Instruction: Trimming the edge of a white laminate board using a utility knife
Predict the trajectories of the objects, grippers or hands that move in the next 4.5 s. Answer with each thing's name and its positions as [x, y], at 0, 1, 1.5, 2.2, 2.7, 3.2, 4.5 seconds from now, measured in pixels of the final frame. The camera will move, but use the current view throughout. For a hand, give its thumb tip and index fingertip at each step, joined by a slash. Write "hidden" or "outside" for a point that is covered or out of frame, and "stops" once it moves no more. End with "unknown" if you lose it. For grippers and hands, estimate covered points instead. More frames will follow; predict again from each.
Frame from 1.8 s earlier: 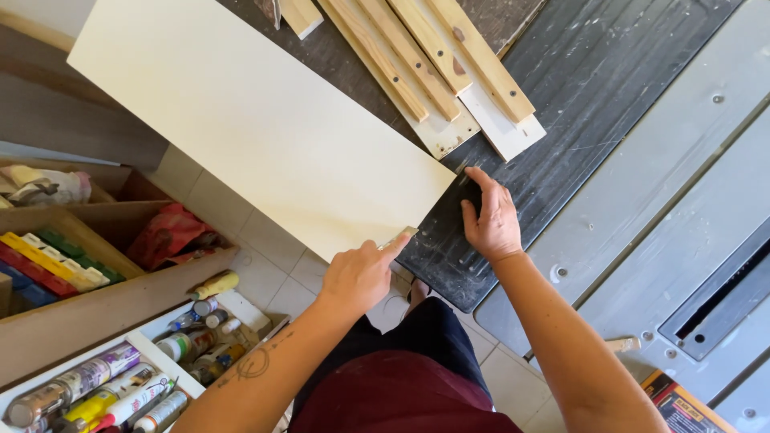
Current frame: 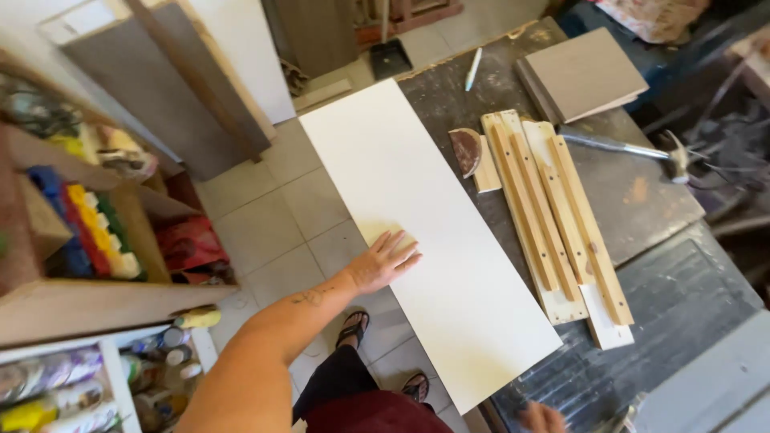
white laminate board: [431, 241] [443, 114] [391, 199] [424, 238] [432, 205] [449, 238] [449, 238]
utility knife: [627, 419] [627, 419] [627, 419] [627, 419] [627, 419] [637, 426] [230, 118]
right hand: [530, 401]/[530, 403] [505, 224]/[521, 213] [477, 263]/[500, 257] [489, 281]/[514, 281] [566, 400]/[584, 404] [615, 432]/outside [320, 145]/[334, 113]

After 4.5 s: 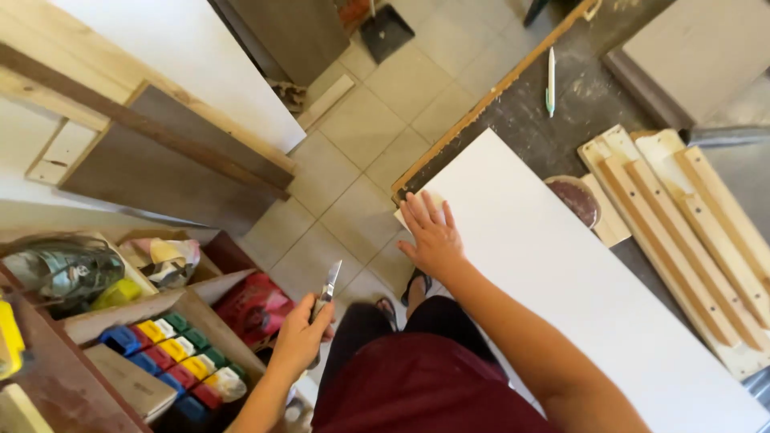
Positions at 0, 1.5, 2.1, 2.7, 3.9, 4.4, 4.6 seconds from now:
utility knife: [321, 306] [303, 209] [359, 197] [369, 203] [372, 210] stops
left hand: [331, 307]/[328, 321] [312, 215]/[308, 222] [370, 202]/[359, 210] [375, 211]/[366, 219] [378, 215]/[369, 224] stops
right hand: [398, 246]/[402, 205] [443, 202]/[462, 171] [485, 223]/[489, 190] [488, 220]/[488, 189] [489, 218]/[489, 186] stops

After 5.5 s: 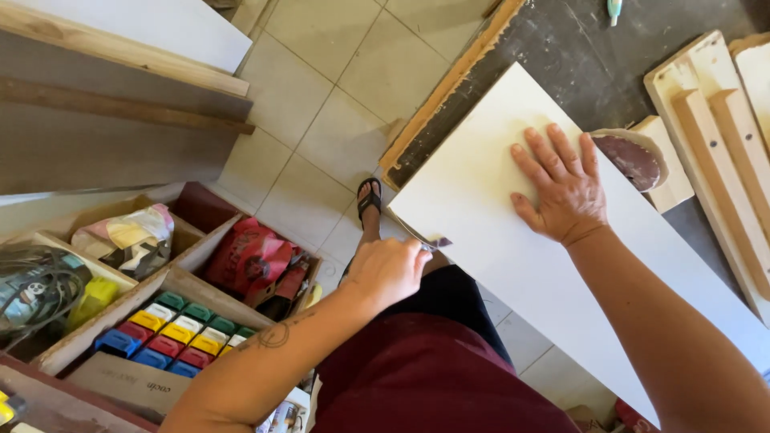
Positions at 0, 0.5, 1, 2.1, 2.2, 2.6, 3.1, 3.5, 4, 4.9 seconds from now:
utility knife: [413, 251] [464, 294] [485, 310] [555, 367] [574, 378] [601, 399] [608, 408] outside outside [443, 372]
thin strip of edge banding: [407, 226] [426, 244] [463, 240] [533, 251] [552, 260] [557, 322] [560, 351] [620, 350] [620, 350] hidden
left hand: [424, 258]/[412, 259] [483, 300]/[465, 299] [507, 317]/[488, 312] [578, 370]/[559, 366] [594, 383]/[574, 379] [624, 402]/[597, 399] [629, 412]/[604, 413] outside outside [456, 382]/[443, 381]
right hand: [509, 194]/[510, 146] [510, 194]/[509, 146] [588, 275]/[591, 239] [603, 291]/[617, 252] [602, 291]/[617, 252] [607, 299]/[621, 264] [638, 349]/[637, 299] [635, 343]/[634, 295] [616, 399]/[613, 374] [524, 338]/[524, 315]

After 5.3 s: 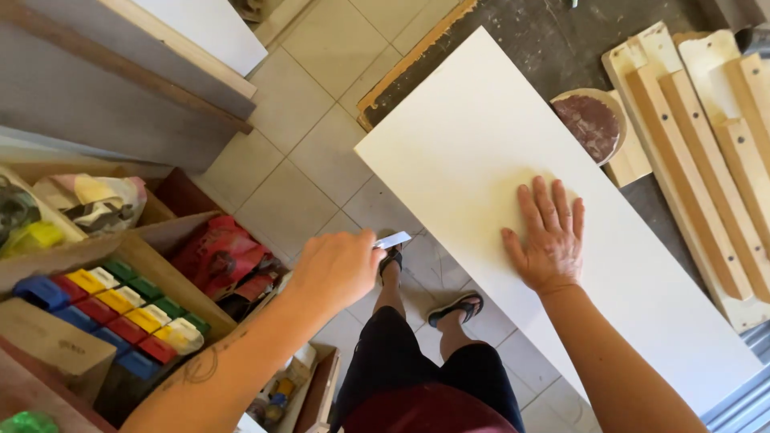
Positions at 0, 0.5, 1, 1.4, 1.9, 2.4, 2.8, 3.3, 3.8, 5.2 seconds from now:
utility knife: [367, 249] [373, 279] [369, 282] [376, 282] [378, 271] [354, 219] [352, 204] [357, 203] [359, 202] [342, 231]
left hand: [378, 254]/[364, 257] [406, 248]/[387, 263] [406, 247]/[388, 263] [410, 261]/[395, 273] [426, 256]/[412, 269] [399, 234]/[394, 236] [404, 223]/[391, 222] [399, 219]/[397, 218] [397, 220]/[397, 220] [381, 233]/[381, 232]

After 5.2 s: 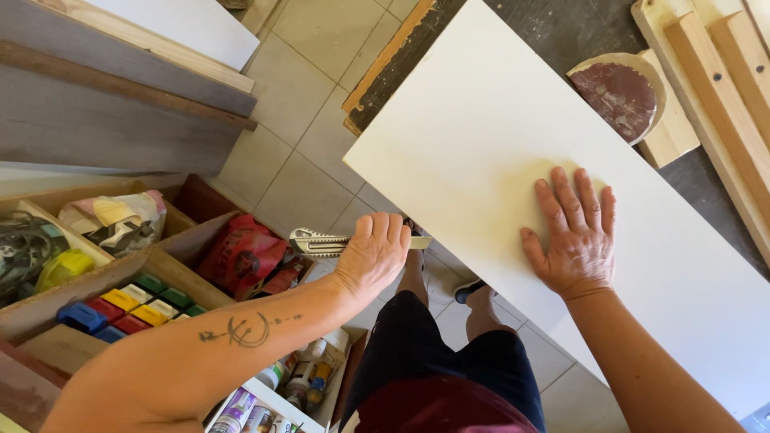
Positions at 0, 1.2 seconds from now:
utility knife: [346, 244] [362, 323]
left hand: [387, 242]/[387, 240] [366, 311]/[374, 318]
right hand: [525, 229]/[538, 181] [440, 235]/[442, 201]

